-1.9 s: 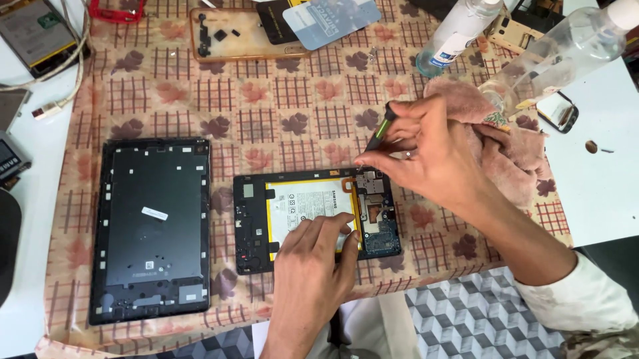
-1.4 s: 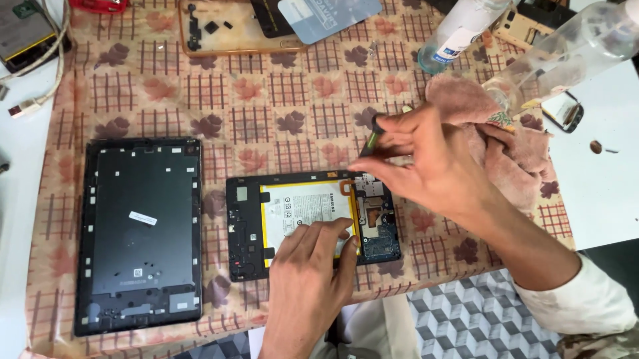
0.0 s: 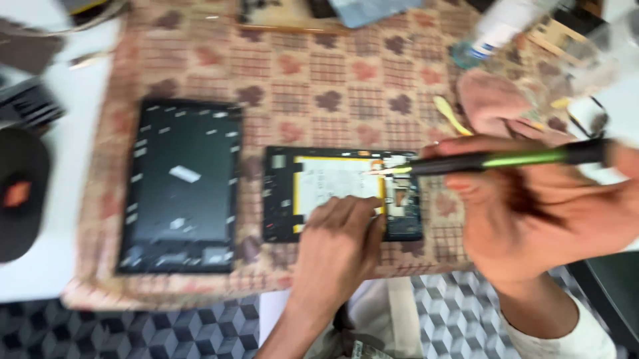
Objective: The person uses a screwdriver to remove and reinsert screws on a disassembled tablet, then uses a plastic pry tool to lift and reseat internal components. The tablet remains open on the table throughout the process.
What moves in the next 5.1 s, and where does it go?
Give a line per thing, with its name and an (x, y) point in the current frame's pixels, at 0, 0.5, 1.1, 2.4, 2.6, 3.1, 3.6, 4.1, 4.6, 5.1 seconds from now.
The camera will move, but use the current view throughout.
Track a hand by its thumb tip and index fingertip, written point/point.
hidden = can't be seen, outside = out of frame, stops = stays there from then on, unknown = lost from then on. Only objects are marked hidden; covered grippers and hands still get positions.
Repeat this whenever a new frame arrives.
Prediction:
black and green precision screwdriver: (489, 161) (230, 204) (229, 211) (438, 168) (471, 163) (469, 173) (467, 168) (462, 169) (466, 171) (467, 177)
left hand: (378, 222)/(374, 210) (375, 240)/(368, 214) (372, 243)/(364, 231) (378, 227)/(373, 219) (381, 227)/(381, 212) (393, 321)/(394, 309) (338, 253)/(334, 244) (342, 256)/(337, 249) (415, 330)/(415, 322) (410, 185)/(408, 150)
right hand: (459, 165)/(528, 138) (243, 210)/(283, 211) (249, 217)/(284, 216) (450, 166)/(501, 177) (488, 163)/(530, 184) (485, 172)/(520, 195) (482, 167)/(519, 188) (479, 169)/(515, 190) (479, 175)/(516, 197) (478, 182)/(512, 198)

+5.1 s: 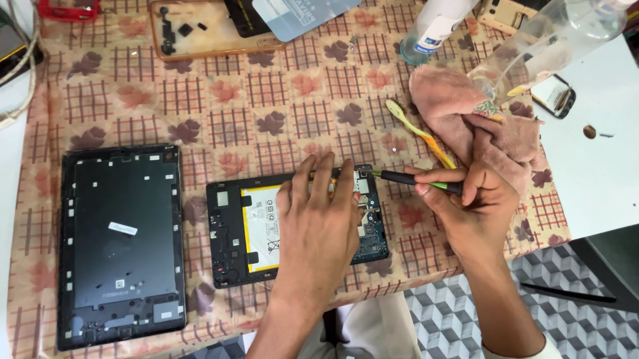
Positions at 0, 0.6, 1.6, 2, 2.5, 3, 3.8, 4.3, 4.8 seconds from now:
black and green precision screwdriver: (415, 181) (439, 167) (422, 146) (412, 153) (413, 156) (412, 154) (408, 147) (388, 149) (369, 141)
right hand: (428, 183)/(463, 197) (456, 167)/(493, 171) (416, 150)/(485, 104) (399, 154)/(443, 139) (398, 157)/(444, 136) (397, 153)/(443, 134) (396, 146)/(441, 133) (383, 157)/(421, 109) (362, 157)/(374, 109)

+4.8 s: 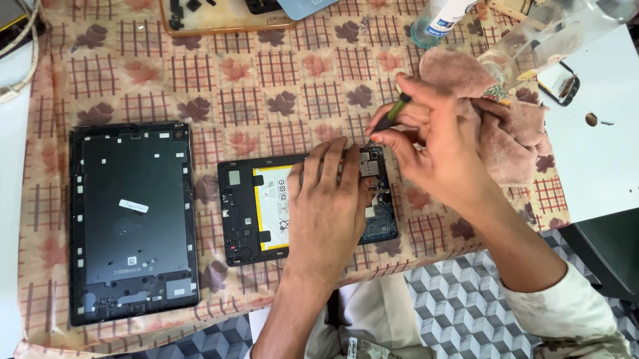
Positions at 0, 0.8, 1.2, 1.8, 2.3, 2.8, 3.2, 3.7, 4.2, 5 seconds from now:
black and green precision screwdriver: (390, 116) (387, 127) (394, 114) (393, 113) (447, 127) (376, 128) (393, 124) (409, 101) (397, 115) (382, 121)
left hand: (366, 184)/(352, 148) (364, 186)/(353, 151) (365, 190)/(351, 152) (331, 247)/(328, 229) (288, 341)/(274, 326) unknown
right hand: (379, 133)/(399, 81) (375, 146)/(403, 95) (379, 146)/(407, 87) (395, 138)/(406, 87) (416, 155)/(395, 141) (389, 140)/(375, 103) (403, 146)/(401, 93) (399, 141)/(425, 70) (381, 145)/(407, 81) (388, 142)/(399, 98)

